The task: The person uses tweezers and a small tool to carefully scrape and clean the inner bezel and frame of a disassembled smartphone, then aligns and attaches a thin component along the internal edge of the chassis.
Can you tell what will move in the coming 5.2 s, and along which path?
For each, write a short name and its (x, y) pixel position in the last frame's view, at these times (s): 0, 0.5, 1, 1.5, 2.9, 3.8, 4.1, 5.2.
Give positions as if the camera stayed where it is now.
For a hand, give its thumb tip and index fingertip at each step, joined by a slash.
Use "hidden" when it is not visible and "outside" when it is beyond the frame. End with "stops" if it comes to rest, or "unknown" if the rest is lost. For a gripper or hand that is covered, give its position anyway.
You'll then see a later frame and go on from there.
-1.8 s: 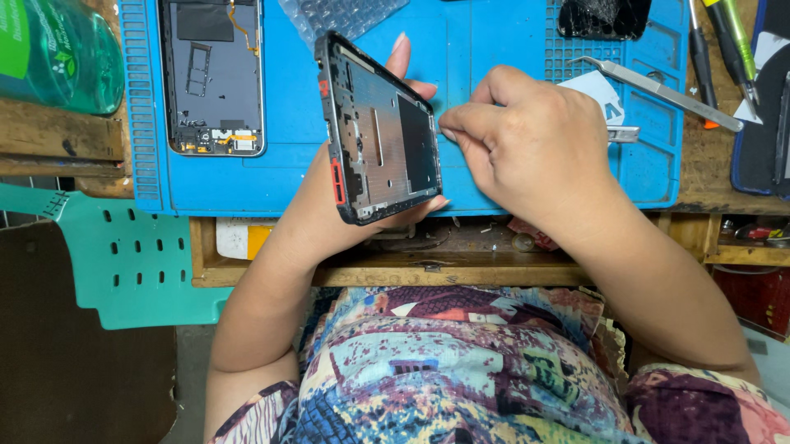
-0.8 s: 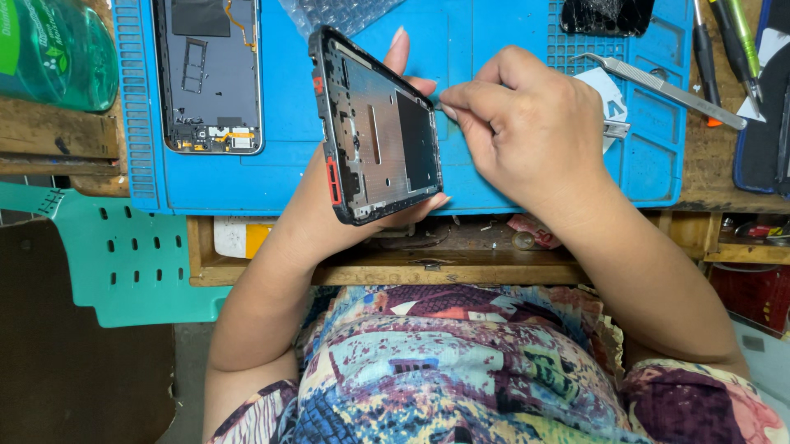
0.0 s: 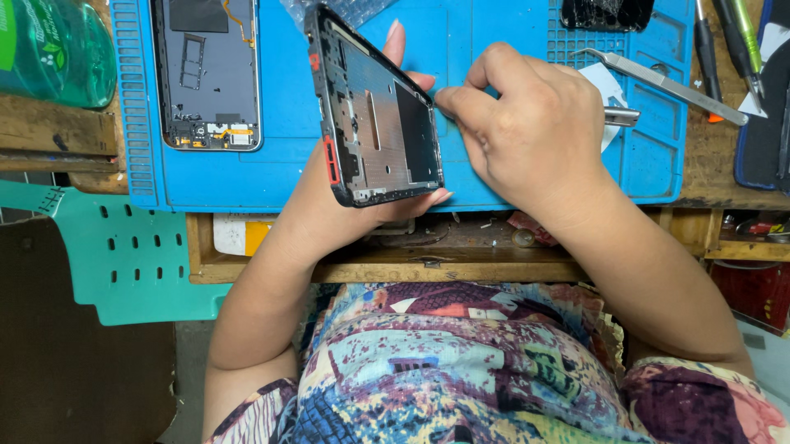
black smartphone chassis frame: (377, 117) (372, 103) (390, 113) (381, 107) (374, 96) (365, 88) (367, 85) (382, 86)
left hand: (454, 206)/(406, 47) (454, 197)/(401, 51) (450, 207)/(416, 70) (449, 200)/(412, 59) (449, 195)/(402, 49) (447, 189)/(414, 75) (447, 190)/(421, 91) (446, 195)/(428, 100)
right hand: (453, 108)/(447, 104) (461, 109)/(450, 102) (460, 124)/(447, 109) (474, 109)/(449, 104) (464, 117)/(448, 107) (465, 119)/(446, 107) (462, 121)/(445, 107) (469, 121)/(449, 110)

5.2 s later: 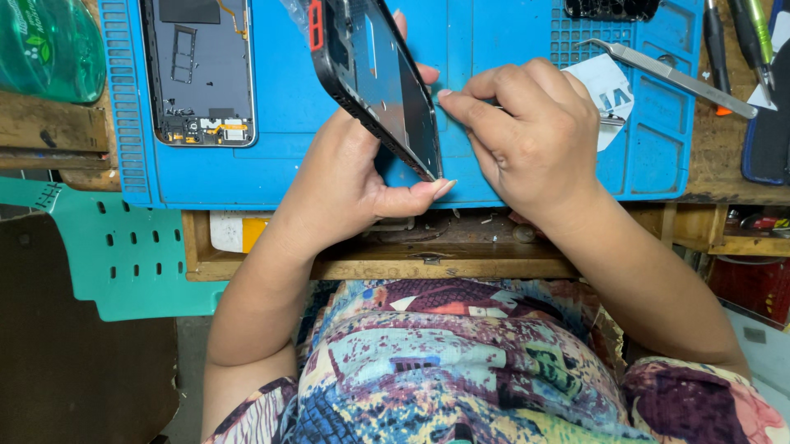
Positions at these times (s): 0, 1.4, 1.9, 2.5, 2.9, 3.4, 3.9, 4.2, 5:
black smartphone chassis frame: (379, 76) (399, 128) (395, 130) (388, 134) (387, 135) (368, 187) (371, 189) (381, 176) (389, 181)
slim metal scraping tool: (532, 110) (543, 127) (540, 137) (538, 132) (540, 138) (557, 153) (554, 137) (532, 138) (534, 146)
left hand: (447, 191)/(427, 91) (458, 214)/(428, 97) (454, 212)/(428, 100) (454, 212)/(426, 96) (453, 210)/(425, 95) (451, 193)/(424, 91) (451, 184)/(417, 89) (450, 177)/(420, 83) (452, 176)/(420, 73)
right hand: (471, 114)/(449, 102) (469, 140)/(450, 124) (469, 157)/(449, 142) (473, 143)/(455, 132) (471, 154)/(454, 141) (486, 158)/(465, 150) (500, 147)/(475, 132) (470, 137)/(455, 120) (472, 152)/(449, 135)

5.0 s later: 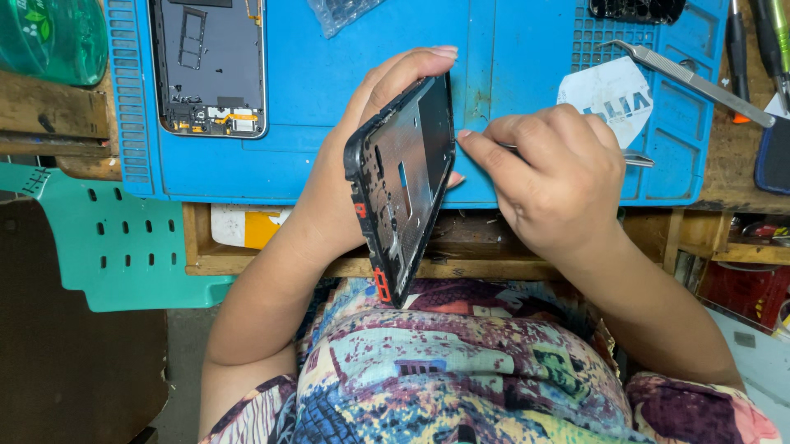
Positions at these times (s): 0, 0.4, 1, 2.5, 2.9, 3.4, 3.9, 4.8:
black smartphone chassis frame: (401, 183) (400, 185) (404, 193) (408, 193) (412, 193) stops
left hand: (466, 179)/(440, 70) (469, 178)/(441, 77) (468, 178)/(450, 87) (468, 181)/(443, 81) stops

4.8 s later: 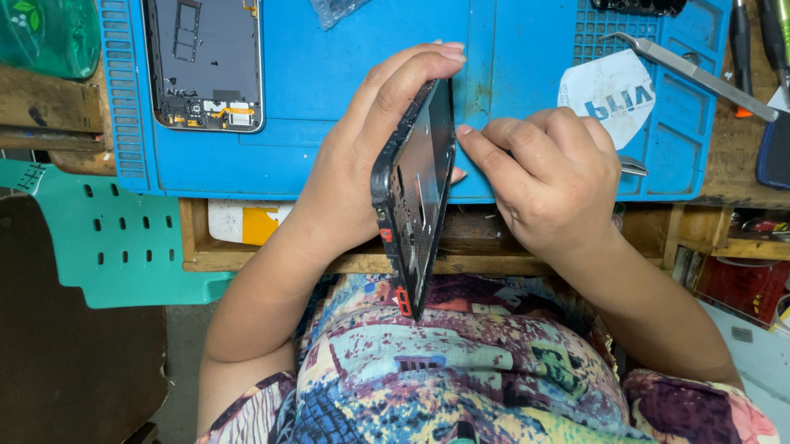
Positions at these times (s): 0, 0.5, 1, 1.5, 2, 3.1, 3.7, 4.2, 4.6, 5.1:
black smartphone chassis frame: (416, 191) (417, 191) (416, 192) (415, 193) (394, 178) (393, 182) (396, 185) (403, 185) stops
slim metal scraping tool: (552, 152) (551, 144) (549, 146) (548, 143) (573, 123) (565, 121) (563, 124) stops
right hand: (483, 151)/(463, 130) (488, 139)/(473, 123) (481, 143)/(464, 127) (476, 139)/(462, 119) (503, 126)/(492, 121) (481, 121)/(481, 120) (479, 120)/(479, 116) (480, 122)/(477, 119) stops

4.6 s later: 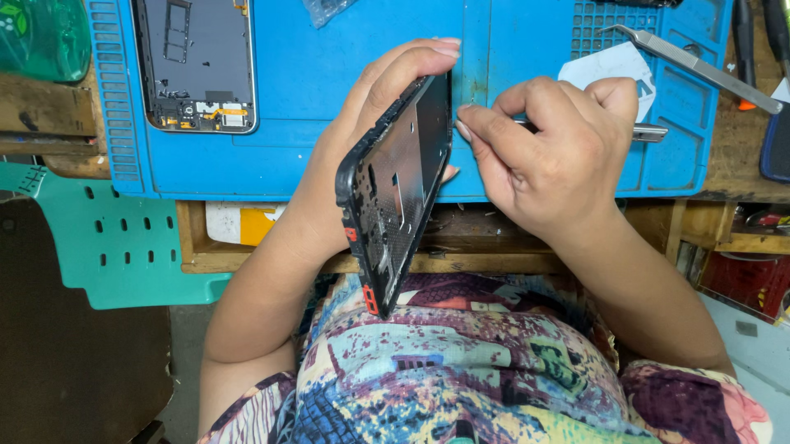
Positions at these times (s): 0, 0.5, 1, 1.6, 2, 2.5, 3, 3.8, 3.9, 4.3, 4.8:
black smartphone chassis frame: (396, 189) (399, 189) (406, 195) (407, 197) (411, 206) (398, 205) (382, 181) (406, 178) (409, 175) (409, 170) (413, 170)
left hand: (465, 171)/(441, 71) (465, 168)/(442, 70) (460, 164)/(446, 72) (459, 162)/(441, 78) (456, 162)/(445, 84) (463, 170)/(441, 88) (473, 188)/(428, 53) (467, 195)/(449, 80) (472, 191)/(446, 85) (479, 190)/(442, 65) (480, 186)/(440, 61)
right hand: (475, 125)/(469, 123) (473, 127)/(467, 122) (475, 134)/(466, 126) (474, 135)/(465, 130) (474, 134)/(462, 129) (474, 131)/(472, 122) (501, 144)/(484, 119) (507, 123)/(500, 104) (501, 124)/(497, 105) (514, 123)/(494, 103) (508, 124)/(490, 111)

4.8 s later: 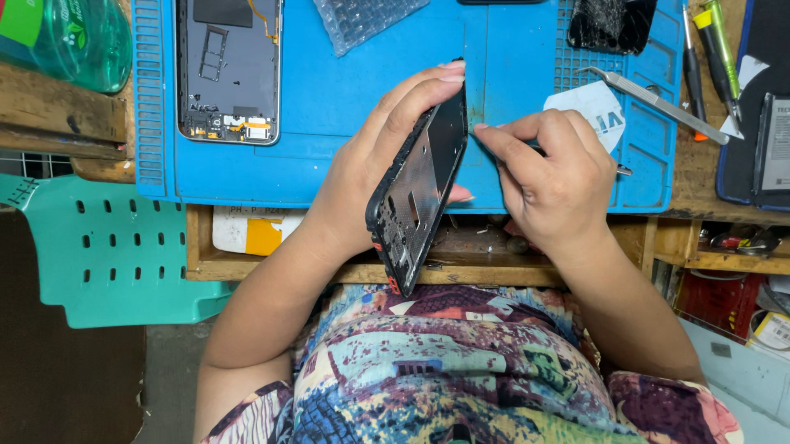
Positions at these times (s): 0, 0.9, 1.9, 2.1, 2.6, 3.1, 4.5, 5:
black smartphone chassis frame: (420, 181) (435, 192) stops
left hand: (478, 198)/(448, 89) (471, 198)/(464, 105) (475, 197)/(456, 108) (475, 197)/(457, 107) (468, 197)/(469, 116) (469, 197)/(472, 117) (468, 195)/(463, 132) (468, 191)/(461, 134)
right hand: (498, 147)/(484, 135) (490, 158)/(479, 139) (490, 144)/(475, 128) (487, 147)/(474, 131) (491, 154)/(474, 135) (493, 146)/(476, 128) (490, 135)/(484, 130) (486, 135)/(485, 129)

